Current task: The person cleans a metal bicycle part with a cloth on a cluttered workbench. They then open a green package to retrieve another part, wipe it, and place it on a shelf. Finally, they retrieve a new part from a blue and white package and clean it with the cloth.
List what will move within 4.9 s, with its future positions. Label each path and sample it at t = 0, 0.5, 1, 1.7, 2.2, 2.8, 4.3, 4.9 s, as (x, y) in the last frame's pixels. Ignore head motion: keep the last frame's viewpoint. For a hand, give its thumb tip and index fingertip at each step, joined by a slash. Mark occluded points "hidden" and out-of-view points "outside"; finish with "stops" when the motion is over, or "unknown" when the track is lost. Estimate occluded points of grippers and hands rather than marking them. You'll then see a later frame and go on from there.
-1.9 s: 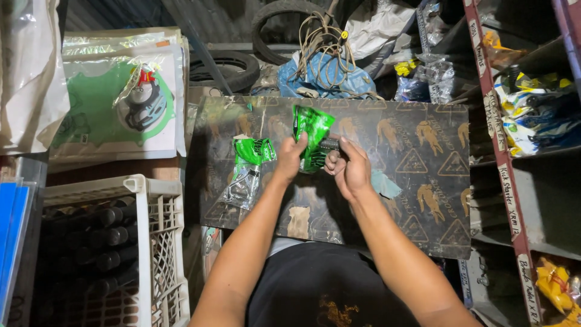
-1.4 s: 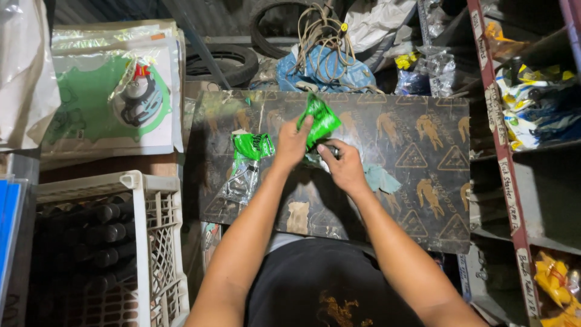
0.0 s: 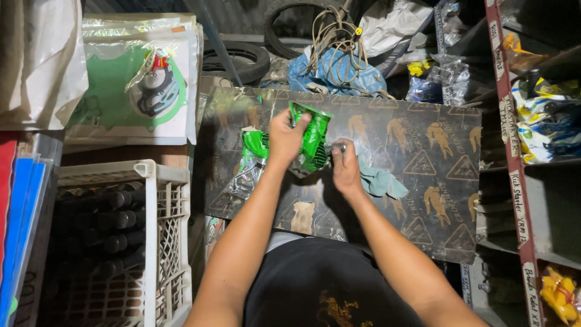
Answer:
green and clear parts package: (311, 143) (310, 150) (310, 150) (320, 160) (308, 157) (255, 150) (302, 127) outside
green and clear parts package: (250, 162) (250, 162) (250, 162) (250, 162) (250, 162) (246, 149) (296, 124) (560, 200)
left hand: (308, 115)/(308, 116) (308, 125)/(304, 138) (305, 124)/(304, 122) (302, 142)/(296, 134) (314, 156)/(307, 155) (254, 146)/(250, 144) (301, 132)/(302, 132) (533, 205)/(520, 202)
right hand: (336, 149)/(335, 143) (325, 150)/(322, 145) (324, 152)/(317, 146) (345, 143)/(336, 144) (323, 142)/(325, 142) (259, 162)/(261, 161) (307, 143)/(312, 136) (524, 218)/(532, 211)

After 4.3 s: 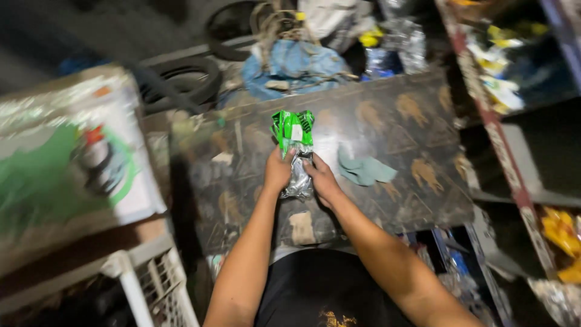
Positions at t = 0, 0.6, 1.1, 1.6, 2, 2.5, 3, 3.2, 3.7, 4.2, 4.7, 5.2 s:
green and clear parts package: (296, 150) (529, 166) (580, 178) (552, 169) (540, 150) (534, 152) (549, 162) (552, 159) (568, 177) stops
green and clear parts package: (287, 145) (579, 159) outside hidden hidden hidden hidden hidden hidden hidden hidden hidden
left hand: (292, 150)/(293, 148) (535, 167)/(520, 165) outside (564, 158)/(548, 148) (545, 152)/(532, 129) (531, 156)/(507, 143) (548, 152)/(542, 145) (548, 152)/(543, 141) (548, 172)/(574, 159) (538, 188)/(548, 189) (477, 139)/(481, 139) (490, 84)/(489, 79)
right hand: (302, 160)/(304, 150) (527, 179)/(531, 170) outside outside/(573, 172) (567, 152)/(563, 149) (531, 173)/(518, 182) (533, 154)/(523, 158) (529, 152)/(515, 159) (537, 174)/(525, 171) (516, 175)/(505, 171) (466, 151)/(462, 146) (524, 89)/(531, 87)

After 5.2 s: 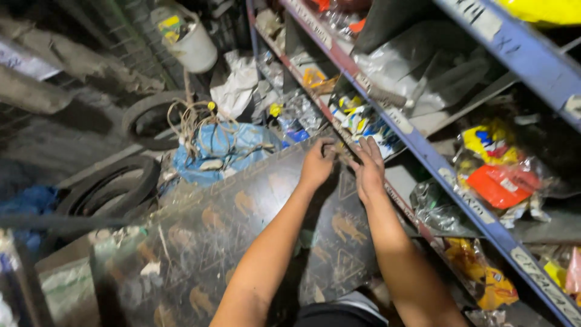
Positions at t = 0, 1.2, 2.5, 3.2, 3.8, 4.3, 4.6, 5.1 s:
blue and white parts package: (361, 123) (350, 108) (331, 191) stops
blue and white parts package: hidden (377, 140) (377, 140) (381, 141) (380, 133) (378, 136) (376, 155) (353, 174)
left hand: (332, 149)/(333, 142) (339, 118)/(337, 117) (329, 206)/(325, 202) (368, 151)/(368, 131) (376, 129)/(367, 121) (365, 123)/(360, 123) (346, 164)/(345, 158) (323, 221)/(325, 216)
right hand: (357, 148)/(370, 138) (349, 115)/(348, 117) (335, 214)/(343, 205) (362, 162)/(372, 154) (384, 132)/(376, 135) (379, 134)/(376, 139) (365, 168)/(371, 164) (339, 224)/(345, 208)

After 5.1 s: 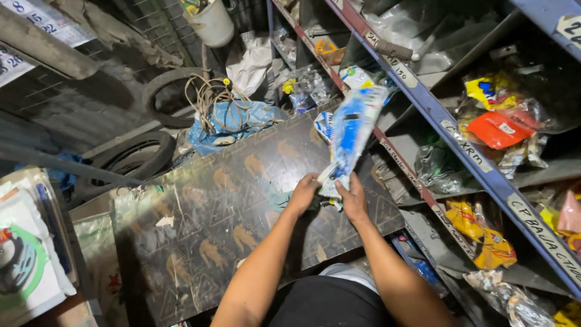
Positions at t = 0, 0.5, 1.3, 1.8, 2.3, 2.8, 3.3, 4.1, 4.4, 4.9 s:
blue and white parts package: (350, 136) (330, 157) (335, 155) stops
blue and white parts package: hidden (381, 94) (381, 94) (381, 94) (378, 85) (365, 79) (345, 81) (291, 130) (287, 138) (281, 127)
left hand: (320, 183)/(322, 179) (323, 193)/(319, 187) (332, 142)/(334, 141) (352, 98)/(348, 101) (354, 93)/(353, 98) (347, 90)/(346, 106) (318, 108)/(321, 122) (297, 153)/(292, 160) (298, 174)/(289, 173) (317, 132)/(318, 124)
right hand: (333, 182)/(341, 169) (331, 192)/(336, 186) (353, 140)/(366, 128) (376, 106)/(373, 108) (377, 99)/(373, 103) (353, 108)/(350, 112) (348, 104)/(352, 111) (301, 175)/(304, 174) (299, 175)/(302, 162) (349, 122)/(358, 115)

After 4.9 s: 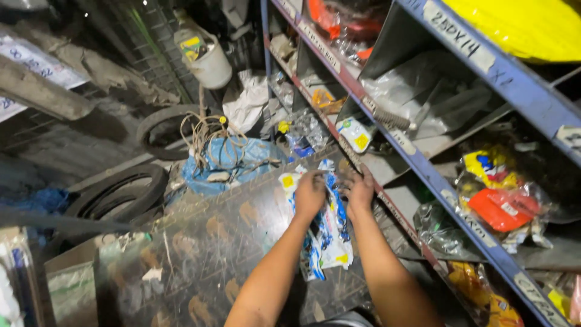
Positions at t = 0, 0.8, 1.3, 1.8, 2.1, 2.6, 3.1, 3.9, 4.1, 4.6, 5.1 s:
blue and white parts package: (355, 134) (359, 131) (340, 164) (317, 188) (309, 208) (314, 214) (321, 210) stops
dark metal kick-start lever: hidden hidden hidden (362, 148) (362, 148) (362, 148) (362, 148) (347, 141) (345, 136) (354, 136) (326, 173)
left hand: (321, 184)/(322, 175) (326, 157)/(328, 160) (322, 179)/(316, 173) (314, 232)/(310, 226) (307, 235)/(304, 227) (307, 224)/(303, 215) (338, 162)/(337, 150) (325, 163)/(331, 160) (323, 164)/(330, 162) (326, 175)/(334, 174) (308, 157)/(320, 165)
right hand: (354, 173)/(362, 164) (365, 146)/(359, 151) (332, 208)/(327, 216) (323, 222)/(328, 211) (326, 234)/(328, 223) (335, 221)/(337, 214) (345, 151)/(359, 138) (340, 139)/(343, 138) (346, 139)/(346, 140) (348, 138)/(352, 140) (348, 165)/(345, 168)

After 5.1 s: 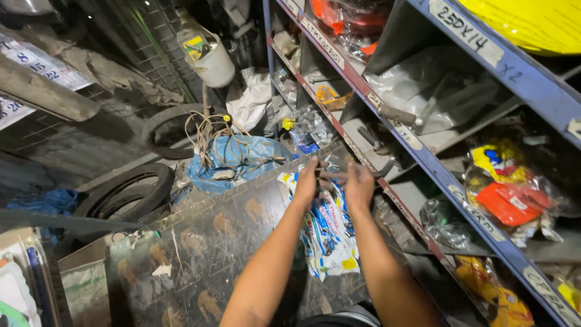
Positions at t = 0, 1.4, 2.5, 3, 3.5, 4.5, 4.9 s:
blue and white parts package: (328, 223) (328, 223) (328, 223) (328, 200) (327, 197) (324, 207) (324, 207)
dark metal kick-start lever: (332, 175) (322, 267) (310, 273) stops
dark metal kick-start lever: (372, 141) (372, 141) (368, 135) (374, 139) (368, 137) (325, 206) (309, 221)
left hand: (314, 158)/(326, 165) (309, 228)/(305, 215) (318, 227)/(304, 200) (342, 220)/(332, 193) (338, 201)/(331, 190) (323, 203)/(322, 208) (312, 230)/(305, 228)
right hand: (355, 165)/(351, 168) (318, 235)/(315, 231) (374, 142)/(366, 137) (380, 141)/(376, 141) (378, 141)/(371, 135) (332, 220)/(327, 227) (328, 225)/(325, 229)

